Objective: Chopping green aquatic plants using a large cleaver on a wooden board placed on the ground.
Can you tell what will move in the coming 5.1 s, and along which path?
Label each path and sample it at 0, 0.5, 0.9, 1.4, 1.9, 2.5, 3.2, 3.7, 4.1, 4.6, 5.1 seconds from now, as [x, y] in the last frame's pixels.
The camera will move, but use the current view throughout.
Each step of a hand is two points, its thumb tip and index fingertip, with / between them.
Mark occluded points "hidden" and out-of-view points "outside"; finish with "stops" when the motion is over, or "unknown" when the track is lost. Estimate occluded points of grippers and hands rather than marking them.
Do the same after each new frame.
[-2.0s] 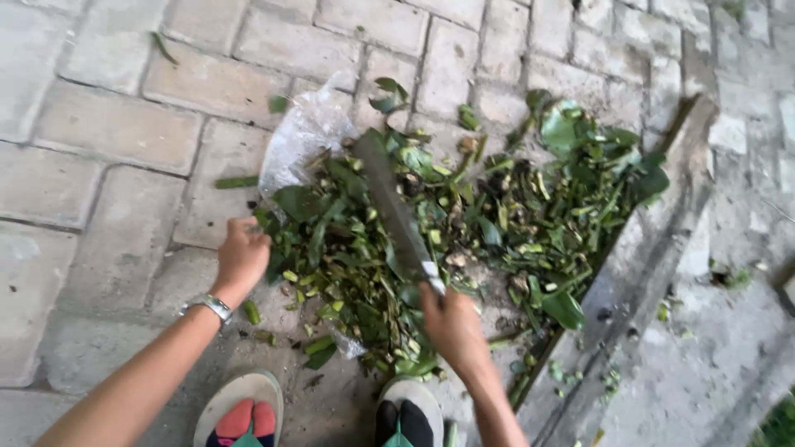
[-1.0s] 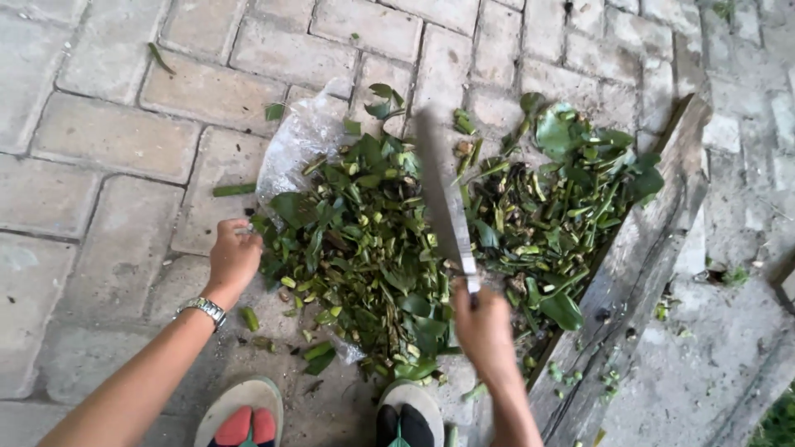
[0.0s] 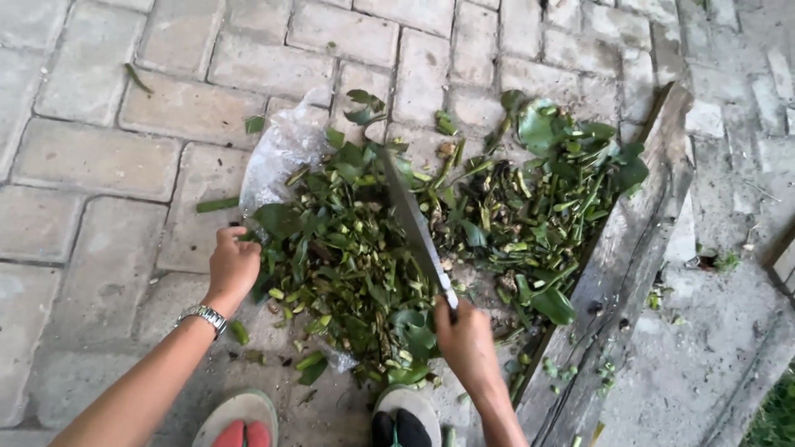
large steel cleaver: [419, 236] [424, 246] [602, 295] [486, 269] [545, 243] [444, 254] [391, 291] [652, 194] [610, 189] [522, 250] [414, 262]
pile of chopped green plants: [360, 261] [360, 261] [360, 261] [379, 255] [385, 256] [366, 260] [366, 243] [376, 246] [376, 246] [392, 250] [363, 260]
left hand: [254, 243]/[240, 229] [261, 239]/[249, 224] [278, 241]/[253, 215] [277, 241]/[253, 217] [259, 243]/[237, 219] [238, 283]/[224, 239] [361, 336]/[360, 321] unknown
right hand: [434, 298]/[442, 315] [440, 311]/[442, 331] [584, 326]/[572, 349] [495, 316]/[494, 336] [527, 303]/[519, 332] [456, 312]/[462, 336] [408, 351]/[417, 352] [639, 229]/[643, 239] [612, 227]/[622, 233] [535, 302]/[538, 309] [437, 323]/[437, 331]

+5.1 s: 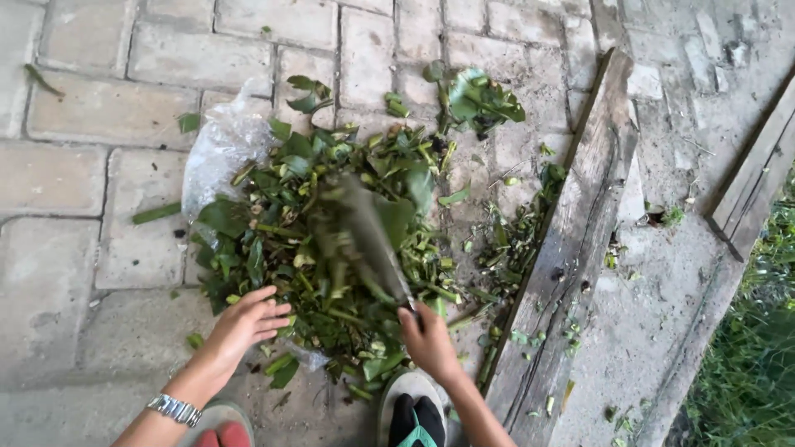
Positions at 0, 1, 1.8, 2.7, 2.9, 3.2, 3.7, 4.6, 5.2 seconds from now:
large steel cleaver: [379, 251] [471, 184] [399, 245] [373, 268] [410, 208] [364, 268] [369, 266] [321, 276] [381, 247]
pile of chopped green plants: [325, 255] [298, 260] stops
left hand: [264, 302]/[275, 290] [251, 295]/[264, 285] [244, 294]/[256, 285] [274, 303]/[282, 297] [266, 302]/[275, 294] [264, 302]/[271, 296] [297, 353]/[289, 344] unknown
right hand: [406, 310]/[408, 318] [444, 295]/[443, 299] [412, 299]/[418, 307] [395, 311]/[401, 318] [424, 295]/[422, 305] [385, 320]/[395, 326] [391, 316]/[400, 317] [373, 333]/[377, 333] [401, 295]/[406, 299]

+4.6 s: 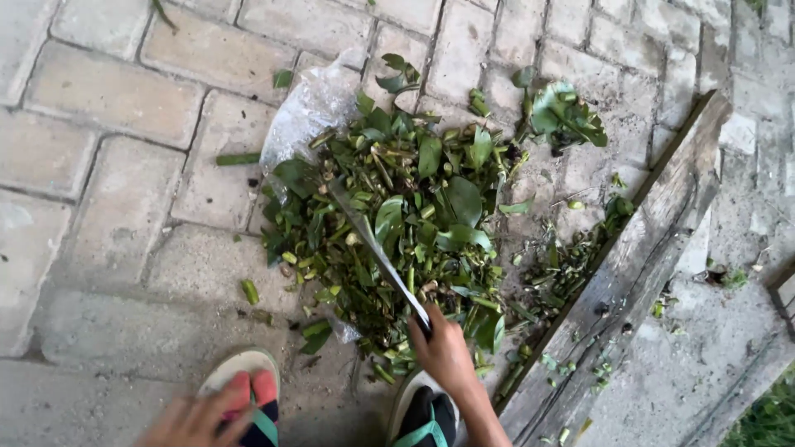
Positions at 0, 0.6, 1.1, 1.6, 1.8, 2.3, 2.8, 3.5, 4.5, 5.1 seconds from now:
large steel cleaver: [379, 255] [436, 239] [447, 223] [462, 202] [447, 206] [467, 207] [473, 221] [457, 211] [426, 234] [487, 222]
right hand: [419, 321]/[422, 322] [447, 290]/[450, 295] [460, 280]/[469, 283] [465, 267]/[464, 276] [461, 270]/[461, 287] [474, 274]/[468, 294] [469, 291]/[467, 313] [464, 290]/[461, 309] [441, 296]/[443, 309] [500, 292]/[498, 317]

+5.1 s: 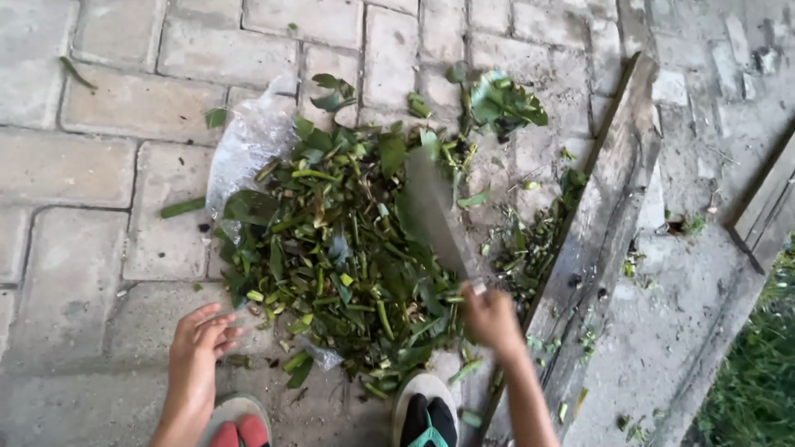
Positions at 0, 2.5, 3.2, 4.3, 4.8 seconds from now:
large steel cleaver: [441, 223] [435, 187] [481, 129] [440, 191] [466, 234]
large round green leaf: [499, 99] [428, 128] [416, 126] [381, 238] [327, 243]
right hand: [466, 289]/[469, 313] [472, 225]/[477, 228] [498, 164]/[497, 183] [505, 225]/[510, 221] [457, 292]/[450, 298]

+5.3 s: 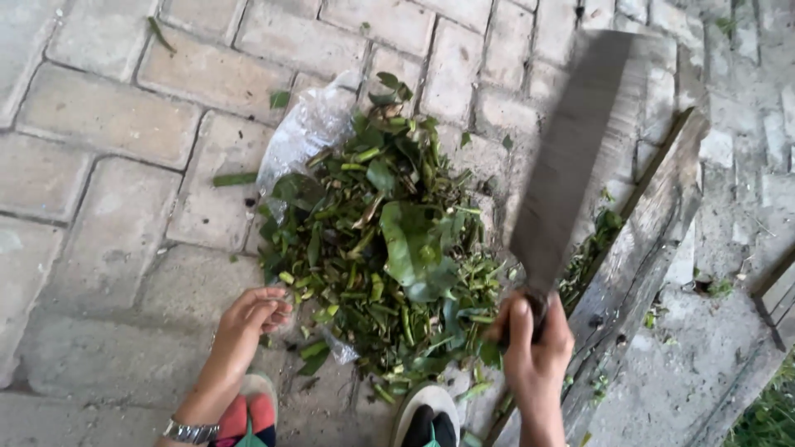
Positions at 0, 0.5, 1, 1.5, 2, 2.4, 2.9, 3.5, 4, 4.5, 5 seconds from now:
large steel cleaver: [565, 180] [558, 196] [451, 228] [420, 247] [421, 250] [399, 266] [409, 266] [416, 269] [422, 285] [407, 278] [413, 279]
right hand: [518, 299]/[508, 304] [506, 308]/[510, 298] [460, 295]/[454, 319] [437, 300]/[440, 320] [434, 303]/[437, 320] [410, 317]/[412, 331] [420, 317]/[426, 336] [428, 318]/[434, 333] [434, 332]/[439, 347] [422, 325]/[426, 341] [428, 329]/[435, 345]

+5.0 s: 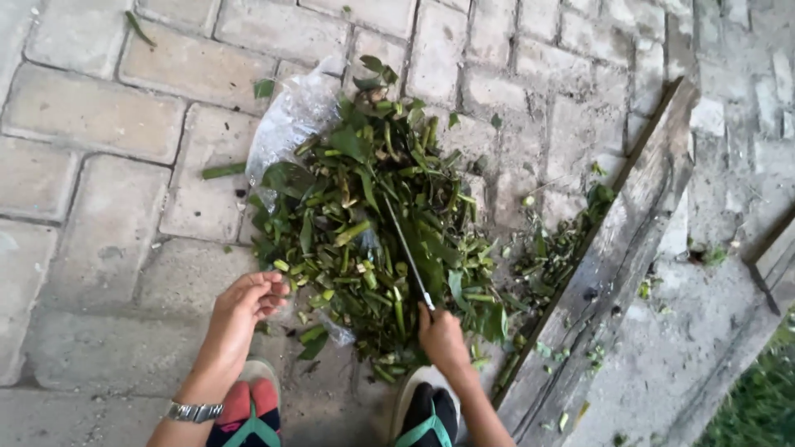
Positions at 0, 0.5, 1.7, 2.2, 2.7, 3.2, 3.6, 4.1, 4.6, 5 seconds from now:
large steel cleaver: [410, 257] [543, 293] [579, 433] [569, 438] outside outside outside [620, 412] [596, 408] [614, 402]
short green stem piece: hidden hidden outside outside outside outside [611, 415] [591, 381] [584, 384] [602, 383]
left hand: [264, 287]/[280, 283] [254, 295]/[268, 290] [254, 287]/[271, 290] [320, 284]/[326, 273] [518, 372]/[520, 354] [509, 356]/[510, 345] [513, 353]/[513, 341] [497, 353]/[496, 342] [510, 352]/[509, 340] [520, 351]/[520, 341]
right hand: [427, 305]/[435, 321] [527, 327]/[512, 348] [565, 439]/outside outside outside outside outside outside outside outside

